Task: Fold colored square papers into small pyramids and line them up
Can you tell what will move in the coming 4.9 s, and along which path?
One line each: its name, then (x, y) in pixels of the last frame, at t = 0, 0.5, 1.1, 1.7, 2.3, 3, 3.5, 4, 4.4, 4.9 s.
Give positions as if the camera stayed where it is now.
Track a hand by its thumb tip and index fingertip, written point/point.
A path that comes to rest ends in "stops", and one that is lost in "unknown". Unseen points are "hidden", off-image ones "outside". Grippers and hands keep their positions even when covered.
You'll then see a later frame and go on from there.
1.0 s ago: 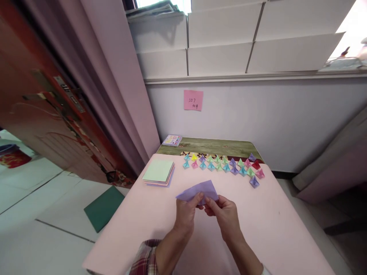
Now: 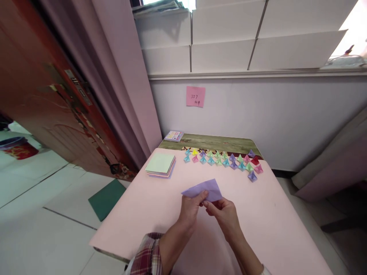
purple origami paper: (204, 191) (205, 207) (205, 209) (211, 204) (212, 205) (210, 202) (212, 205) (216, 210) (219, 210) (216, 207)
left hand: (207, 192)/(205, 193) (210, 207)/(208, 205) (207, 208)/(203, 206) (217, 213)/(215, 208) (219, 215)/(216, 209) (216, 210)/(211, 206) (218, 212)/(210, 205) (208, 201)/(208, 209) (214, 207)/(216, 214) (222, 216)/(220, 218)
right hand: (205, 202)/(207, 204) (215, 205)/(215, 212) (218, 214)/(213, 206) (221, 208)/(220, 209) (221, 207)/(223, 211) (222, 202)/(224, 194) (214, 209)/(213, 213) (214, 211)/(214, 214) (216, 208)/(216, 213) (221, 203)/(220, 218)

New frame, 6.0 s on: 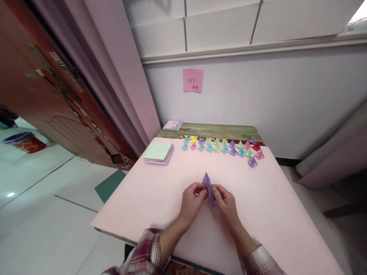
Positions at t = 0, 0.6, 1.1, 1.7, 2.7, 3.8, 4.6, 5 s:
purple origami paper: (209, 190) (208, 192) (208, 192) (206, 192) (204, 190) (211, 194) (208, 200) (210, 198)
left hand: (208, 191)/(208, 191) (205, 185)/(205, 188) (209, 193)/(204, 187) (209, 191)/(202, 186) (204, 193)/(207, 195) (205, 194)/(208, 183) (206, 193)/(209, 192) (209, 196)/(208, 186)
right hand: (213, 189)/(208, 186) (211, 191)/(207, 190) (210, 191)/(205, 190) (211, 193)/(206, 194) (210, 198)/(206, 191) (219, 194)/(214, 186) (219, 200)/(211, 192) (221, 198)/(214, 190)

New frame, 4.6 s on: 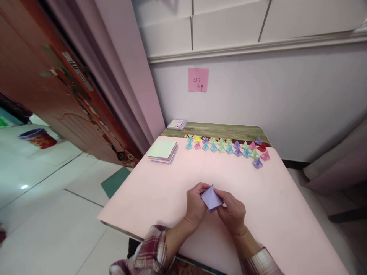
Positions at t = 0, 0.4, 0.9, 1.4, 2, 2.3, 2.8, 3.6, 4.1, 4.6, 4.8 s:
purple origami paper: (212, 199) (214, 197) (210, 197) (211, 195) (208, 195) (212, 200) (206, 189) (208, 204) (213, 198) (213, 197) (210, 190)
left hand: (210, 192)/(212, 191) (212, 195)/(211, 185) (204, 193)/(209, 188) (208, 193)/(211, 186) (209, 194)/(203, 178) (214, 199)/(208, 180) (207, 186)/(204, 188) (209, 189)/(208, 196) (215, 197)/(211, 200) (217, 197)/(215, 197) (213, 193)/(212, 191)
right hand: (222, 199)/(215, 191) (224, 198)/(217, 189) (220, 198)/(213, 191) (220, 196)/(214, 190) (219, 191)/(216, 183) (218, 189)/(217, 193) (216, 190)/(216, 195) (210, 195)/(213, 200) (216, 191)/(216, 195) (216, 190)/(215, 189) (217, 191)/(219, 182)

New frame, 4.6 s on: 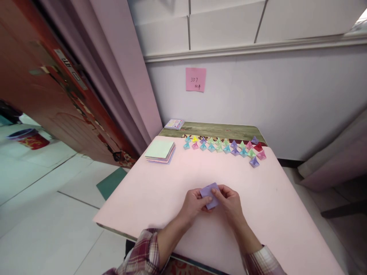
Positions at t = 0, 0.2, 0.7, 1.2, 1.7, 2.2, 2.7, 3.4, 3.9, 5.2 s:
purple origami paper: (210, 196) (208, 190) (207, 190) (205, 187) stops
left hand: (214, 196)/(212, 196) (210, 193)/(209, 191) (210, 193)/(209, 191) (208, 190)/(208, 189) (209, 194)/(208, 195) (203, 191)/(208, 192) (206, 189)/(206, 189) (205, 188)/(206, 188) (209, 194)/(207, 192) (209, 194)/(207, 193)
right hand: (213, 190)/(212, 188) (214, 191)/(216, 181) (218, 190)/(216, 185) (214, 195)/(213, 190) (214, 196)/(209, 193) (217, 201)/(209, 197) (221, 196)/(217, 189) (214, 193)/(212, 188) (215, 190)/(215, 195) (212, 191)/(211, 193)

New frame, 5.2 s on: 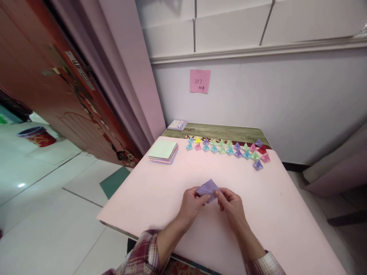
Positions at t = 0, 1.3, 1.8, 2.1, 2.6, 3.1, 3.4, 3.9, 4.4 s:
purple origami paper: (208, 191) (211, 199) (211, 200) (212, 201) (212, 193) (212, 191) (210, 191) (208, 191) (211, 196)
left hand: (212, 196)/(211, 195) (212, 196)/(209, 195) (214, 199)/(210, 202) (207, 189)/(210, 201) (216, 202)/(212, 203) (211, 195)/(206, 193) (211, 195)/(206, 196) (206, 188)/(207, 195) (209, 193)/(209, 199)

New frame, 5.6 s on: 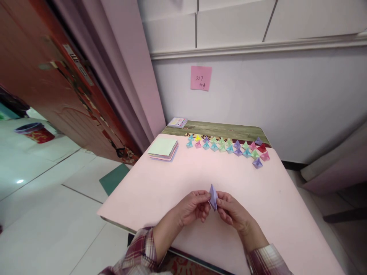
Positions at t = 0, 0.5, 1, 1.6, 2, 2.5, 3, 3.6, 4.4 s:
purple origami paper: (213, 197) (213, 196) (209, 196) (211, 197) (209, 192) (215, 172) (219, 151) (210, 143) (205, 145)
left hand: (211, 195)/(210, 202) (210, 194)/(210, 200) (210, 195)/(207, 198) (212, 197)/(209, 200) (212, 194)/(207, 193) (218, 178)/(216, 181) (219, 155)/(216, 158) (211, 139)/(204, 143) (205, 147)/(209, 145)
right hand: (215, 199)/(212, 203) (216, 197)/(211, 199) (213, 195)/(212, 200) (213, 198)/(210, 203) (212, 194)/(210, 185) (218, 175)/(220, 179) (222, 145)/(221, 151) (216, 141)/(216, 150) (206, 149)/(210, 159)

